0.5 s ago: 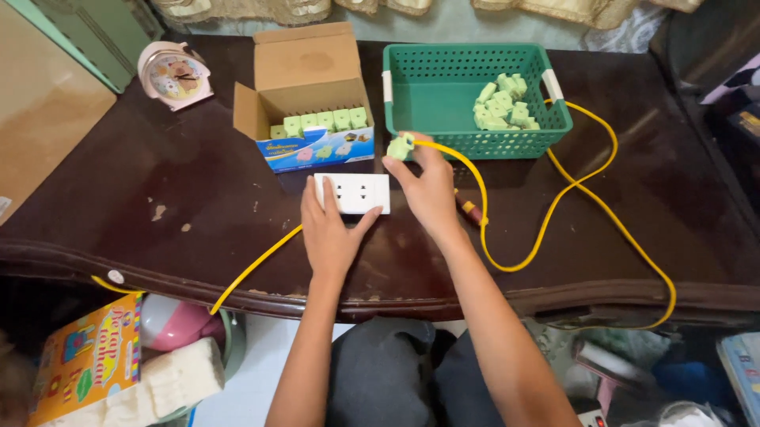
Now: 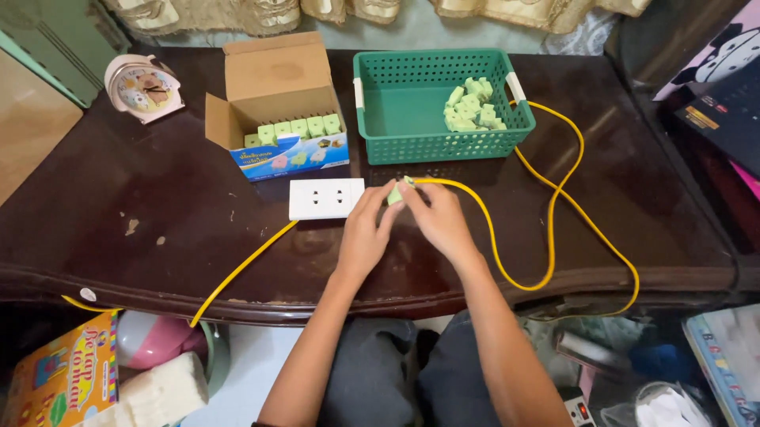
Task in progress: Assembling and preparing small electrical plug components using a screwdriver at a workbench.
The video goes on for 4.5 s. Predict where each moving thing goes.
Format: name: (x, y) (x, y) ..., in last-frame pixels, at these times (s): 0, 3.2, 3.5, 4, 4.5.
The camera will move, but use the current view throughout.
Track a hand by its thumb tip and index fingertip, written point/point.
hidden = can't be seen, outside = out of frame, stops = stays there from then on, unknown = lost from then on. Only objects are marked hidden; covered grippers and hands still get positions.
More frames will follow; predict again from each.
light green plug body: (398, 193) (414, 225) stops
red and yellow screwdriver: (438, 206) (438, 206) (438, 206) (443, 179) (417, 196)
yellow power cable: (551, 225) (568, 222) stops
left hand: (405, 206)/(397, 181) (415, 233)/(411, 211) stops
right hand: (401, 186)/(402, 190) (714, 159)/(727, 158) (493, 202)/(501, 199) (439, 164)/(449, 165) (414, 184)/(419, 176)

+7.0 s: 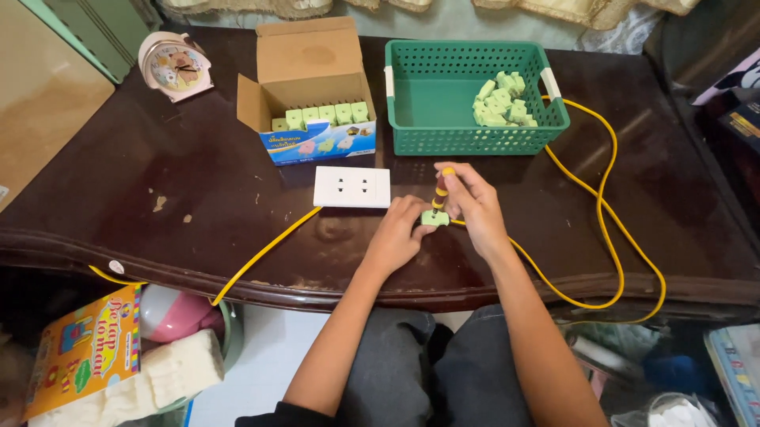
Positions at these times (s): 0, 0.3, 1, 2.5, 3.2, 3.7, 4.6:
right hand: (450, 176)/(437, 168) (443, 182)/(455, 170) (452, 178)/(456, 174) (464, 168)/(445, 161) (451, 178)/(458, 171) (466, 171)/(459, 163) (466, 173)/(450, 167)

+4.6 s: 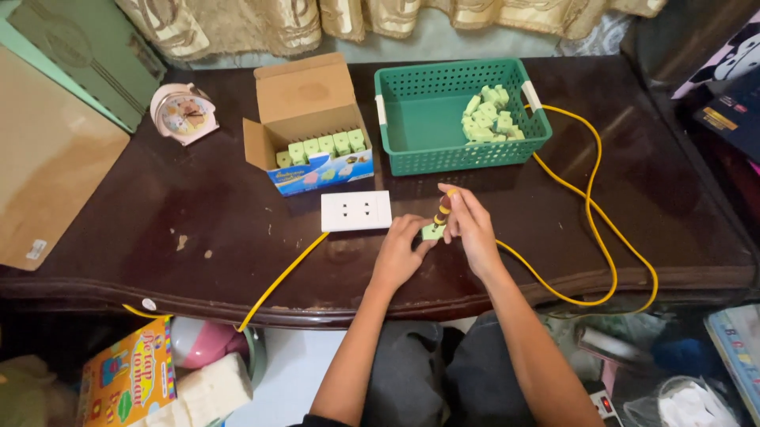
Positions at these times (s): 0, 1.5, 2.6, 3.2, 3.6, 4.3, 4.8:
light green plug body: (432, 232) (434, 231) (434, 250) (430, 250) (427, 247) (426, 261) (428, 253)
red and yellow screwdriver: (443, 210) (466, 201) (480, 195) (482, 204) stops
left hand: (435, 242)/(432, 224) (433, 243)/(425, 208) (452, 259)/(428, 221) (437, 263)/(429, 243) (434, 256)/(427, 237) (428, 248)/(428, 239) (436, 268)/(422, 228)
right hand: (457, 194)/(443, 189) (483, 184)/(478, 182) (490, 185)/(489, 183) (480, 221)/(491, 217) (444, 250)/(448, 247) (444, 257)/(447, 258) (446, 253)/(446, 253)

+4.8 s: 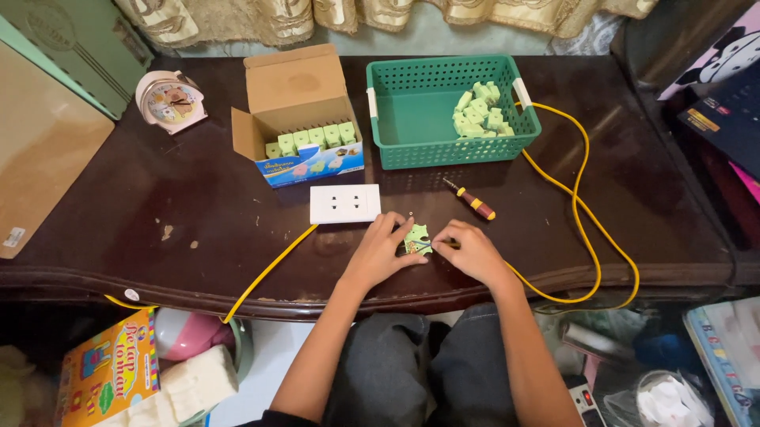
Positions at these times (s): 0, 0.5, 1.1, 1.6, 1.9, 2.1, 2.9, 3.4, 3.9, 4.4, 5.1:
red and yellow screwdriver: (473, 200) (473, 200) (473, 200) (473, 200) (465, 194) (450, 193) (418, 223) (426, 233) stops
brass plug prong: hidden hidden hidden (387, 235) (387, 229) (383, 213) (389, 210) (398, 217) stops
left hand: (426, 262)/(413, 222) (415, 237)/(410, 219) (408, 227)/(408, 222) (383, 238)/(382, 239) (383, 228)/(381, 230) (379, 219)/(379, 220) (391, 220)/(387, 209) (397, 226)/(393, 215) (399, 227)/(397, 216) (404, 231)/(404, 222) (402, 233)/(402, 223)
right hand: (436, 247)/(436, 247) (445, 231)/(442, 227) (435, 228)/(433, 226) (498, 198)/(499, 199) (465, 203)/(474, 198) (456, 206)/(453, 190) (413, 228)/(414, 219) (414, 241)/(434, 224) (419, 231)/(420, 223) (418, 242)/(423, 214) (424, 231)/(421, 227)

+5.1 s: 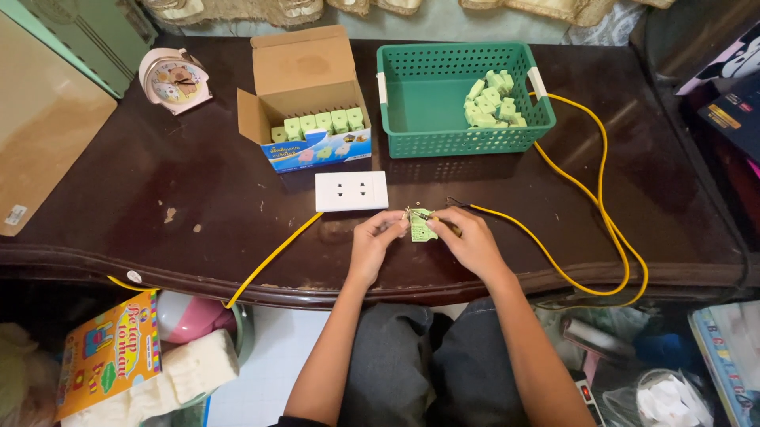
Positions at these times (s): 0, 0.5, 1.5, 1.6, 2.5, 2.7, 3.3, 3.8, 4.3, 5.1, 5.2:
red and yellow screwdriver: (436, 221) (436, 229) (435, 228) (435, 230) (437, 229) (436, 229) (449, 217) (453, 216) (447, 218) (429, 228) (430, 227)
brass plug prong: (407, 212) (408, 215) (407, 215) (406, 216) (407, 216) (407, 217) (413, 223) (415, 230) stops
brass plug prong: hidden hidden hidden hidden hidden hidden hidden hidden (393, 230) (396, 213) (396, 213)
left hand: (408, 224)/(408, 214) (408, 225)/(408, 216) (409, 226)/(408, 217) (408, 226)/(408, 216) (407, 228)/(407, 218) (407, 228)/(408, 218) (410, 228)/(413, 217) (407, 230)/(410, 235) (390, 229)/(385, 232) (397, 219)/(394, 213) (398, 219)/(394, 213)
right hand: (430, 223)/(427, 219) (421, 241)/(431, 207) (421, 241)/(433, 206) (420, 241)/(434, 214) (423, 238)/(435, 224) (425, 236)/(434, 230) (436, 225)/(450, 216) (438, 222)/(451, 214) (436, 225)/(443, 215) (419, 236)/(423, 224) (420, 235)/(424, 224)

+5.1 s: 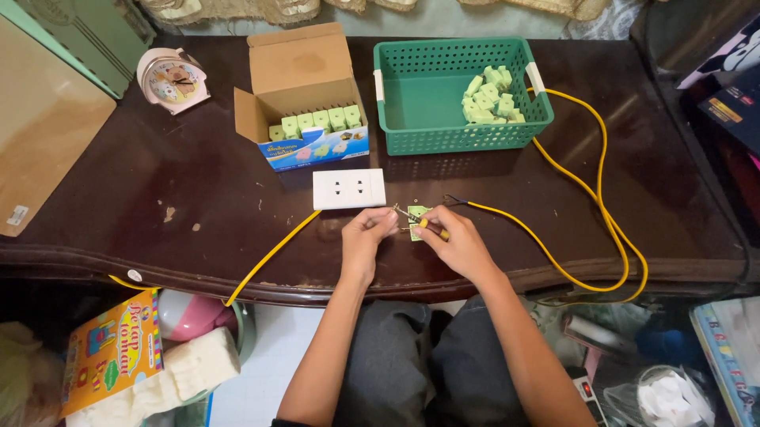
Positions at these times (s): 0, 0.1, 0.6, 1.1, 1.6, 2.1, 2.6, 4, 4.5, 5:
red and yellow screwdriver: (426, 224) (427, 223) (430, 228) (426, 220) (431, 230) (426, 220) (429, 231) (425, 221) (426, 224) (450, 213)
brass plug prong: (394, 210) (394, 210) (401, 213) (400, 212) (402, 214) (400, 214) (403, 216) (402, 217) (402, 218) (411, 234)
left hand: (395, 215)/(392, 210) (396, 216)/(392, 209) (400, 221)/(399, 211) (397, 221)/(396, 212) (400, 224)/(399, 215) (399, 225)/(398, 216) (402, 226)/(401, 216) (401, 227)/(400, 217) (400, 228)/(400, 218) (410, 235)/(411, 224)
right hand: (416, 233)/(421, 220) (418, 232)/(422, 221) (418, 240)/(429, 219) (428, 216)/(420, 219) (418, 242)/(434, 222) (426, 217)/(428, 228) (418, 240)/(435, 225) (426, 217)/(425, 220) (429, 219)/(431, 239) (443, 214)/(454, 215)

